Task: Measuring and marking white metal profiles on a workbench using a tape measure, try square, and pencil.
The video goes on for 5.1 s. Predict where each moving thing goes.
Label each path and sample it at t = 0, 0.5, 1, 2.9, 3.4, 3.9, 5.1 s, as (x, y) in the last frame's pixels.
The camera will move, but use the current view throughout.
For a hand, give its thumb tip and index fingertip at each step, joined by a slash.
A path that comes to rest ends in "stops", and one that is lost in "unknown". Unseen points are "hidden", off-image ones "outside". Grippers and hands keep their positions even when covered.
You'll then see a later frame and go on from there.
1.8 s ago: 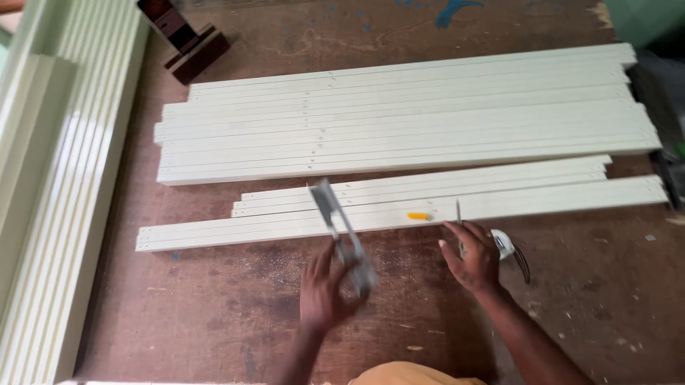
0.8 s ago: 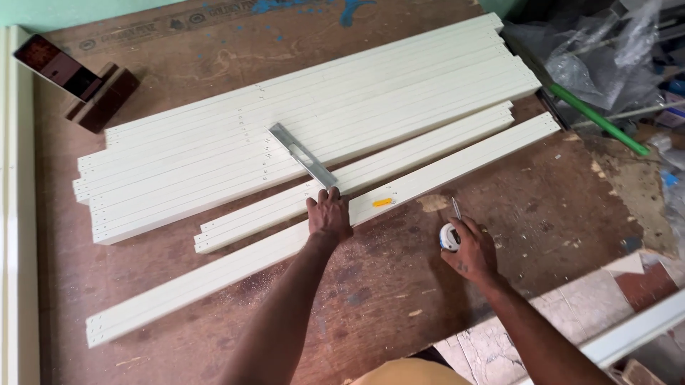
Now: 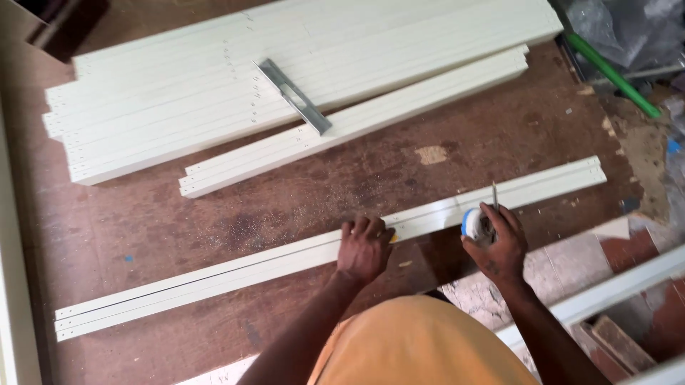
white and blue tape measure: (476, 226) (527, 241) (494, 229) hidden hidden (468, 175) (634, 154)
yellow pencil: (496, 201) (550, 216) (497, 200) hidden hidden (445, 169) (617, 143)
small yellow cutter: (393, 238) (365, 177) (339, 123) stops
bunch of long white profiles: (342, 246) (315, 242) stops
left hand: (391, 249)/(391, 230) (364, 134)/(361, 132) (507, 244)/(488, 228) (193, 325)/(207, 325) (196, 326)/(206, 328) (329, 295)/(302, 246) (299, 262)/(292, 230)
right hand: (466, 239)/(483, 205) (520, 257)/(538, 219) (497, 250)/(495, 205) unknown

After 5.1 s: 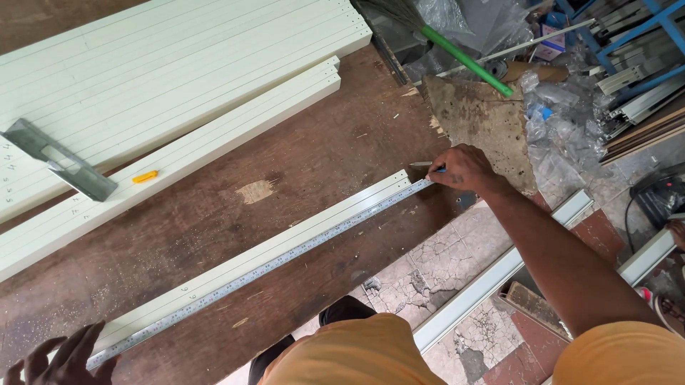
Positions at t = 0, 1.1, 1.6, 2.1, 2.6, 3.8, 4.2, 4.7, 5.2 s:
white and blue tape measure: (440, 171) hidden hidden hidden (178, 328) (175, 320) stops
yellow pencil: (423, 164) hidden hidden hidden (154, 306) (139, 287) (142, 301) stops
left hand: (111, 364)/(97, 330) (159, 379)/(143, 330) outside/(138, 335) outside/(143, 334) (160, 383)/(147, 332) stops

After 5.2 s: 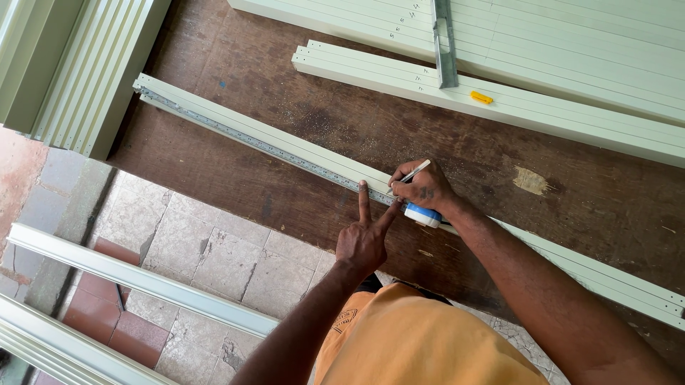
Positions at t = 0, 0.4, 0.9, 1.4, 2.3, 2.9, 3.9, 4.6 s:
grey metal try square bracket: (444, 38) (444, 38) (444, 38) (444, 38) (444, 38) (444, 38) (444, 38) (392, 151)
white and blue tape measure: (423, 215) (423, 215) (424, 206) (581, 189) (616, 202) stops
yellow pencil: (412, 174) (425, 172) (445, 208) hidden hidden hidden (504, 237) (505, 230)
bunch of long white profiles: (383, 187) (383, 187) (383, 187) (383, 187) (410, 202) (416, 206) (402, 200) (399, 191)
left hand: (370, 235)/(398, 194) (368, 236)/(399, 196) (379, 250)/(400, 216) (402, 260)/(424, 233) (454, 243)/(484, 202) (455, 238)/(475, 203) (429, 101)/(435, 62) (362, 199)/(384, 154)
right hand: (395, 187)/(392, 186) (401, 179)/(396, 180) (423, 219)/(427, 195) (578, 191)/(596, 173) outside outside (488, 253)/(501, 216) (481, 248)/(502, 207)

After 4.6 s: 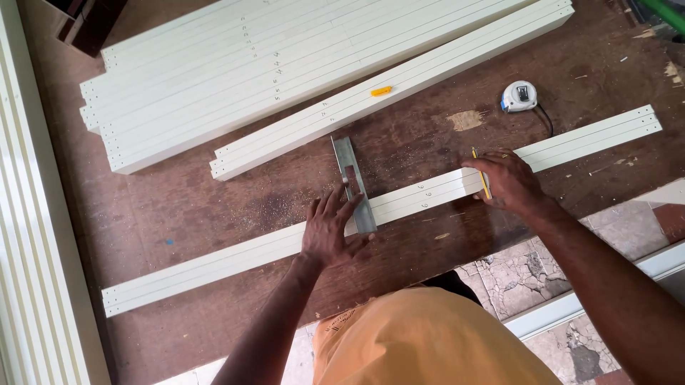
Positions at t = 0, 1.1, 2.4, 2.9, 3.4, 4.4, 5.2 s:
grey metal try square bracket: (354, 185) (353, 181) (357, 182) (356, 182) (356, 181) (362, 250) (369, 251)
yellow pencil: (482, 174) (481, 175) (397, 222) (401, 245) (412, 239) (399, 171) (420, 68)
bunch of long white profiles: (383, 209) (385, 211) (385, 210) (385, 210) (385, 210) (369, 215) (396, 108)
left hand: (371, 241)/(358, 194) (370, 236)/(365, 203) (372, 238)/(368, 204) (373, 238)/(367, 204) (373, 237)/(368, 203) (355, 301)/(360, 289) (369, 254)/(353, 217)
right hand: (478, 200)/(466, 161) (474, 199)/(465, 164) (391, 222)/(389, 211) (391, 237)/(390, 230) (398, 237)/(396, 234) (416, 215)/(398, 179) (429, 121)/(417, 84)

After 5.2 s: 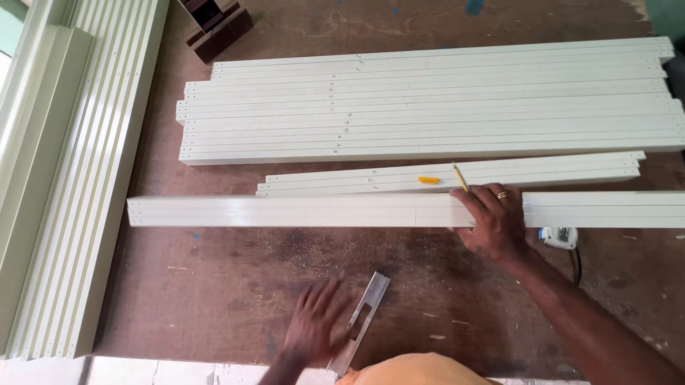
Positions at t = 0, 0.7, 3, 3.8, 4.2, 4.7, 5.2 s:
grey metal try square bracket: (361, 323) (361, 323) (411, 148) (375, 126) stops
white and blue tape measure: (559, 235) (559, 235) hidden (494, 275) (463, 315) (462, 312) (551, 341)
yellow pencil: (461, 180) (451, 146) hidden (508, 252) (475, 291) (476, 279) (581, 326)
small yellow cutter: (429, 180) (429, 180) (429, 180) (429, 180) (429, 180) (395, 271) (413, 163)
bunch of long white profiles: (423, 210) (407, 178) (431, 182) stops
bunch of short white profiles: (449, 175) (429, 225) (470, 248) (434, 244) (416, 302) (416, 314) (416, 314)
left hand: (354, 328)/(353, 285) (366, 241)/(372, 203) (393, 158)/(396, 152) (378, 270)/(375, 235) (344, 316)/(346, 276) (393, 275)/(393, 270) (478, 227)/(465, 203)
right hand: (455, 228)/(454, 193) (445, 193)/(447, 155) (507, 240)/(525, 217) (491, 274)/(493, 261) (456, 318)/(463, 296) (454, 317)/(461, 289) (536, 356)/(550, 320)

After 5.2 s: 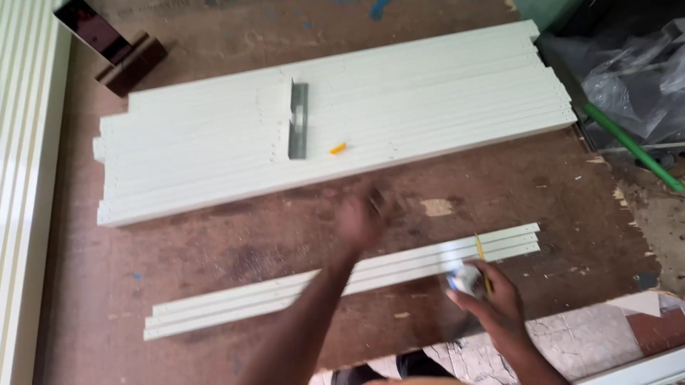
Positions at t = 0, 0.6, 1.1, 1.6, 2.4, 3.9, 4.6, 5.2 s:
white and blue tape measure: (464, 280) (390, 275) (435, 266) (394, 286) (355, 293) (588, 249) (582, 245) (579, 243)
yellow pencil: (483, 262) (368, 248) (414, 258) (375, 276) (342, 284) (570, 233) (565, 229) (561, 228)
left hand: (394, 199)/(382, 182) (379, 289)/(378, 279) (215, 301)/(218, 304) (255, 249)/(243, 229) (296, 313)/(298, 281) (300, 303)/(298, 265) (316, 313)/(309, 267) (394, 326)/(386, 281)
right hand: (453, 294)/(462, 265) (381, 291)/(367, 270) (424, 275)/(428, 267) (380, 294)/(386, 287) (348, 300)/(352, 293) (578, 252)/(581, 248) (576, 251)/(579, 246) (572, 248)/(575, 242)

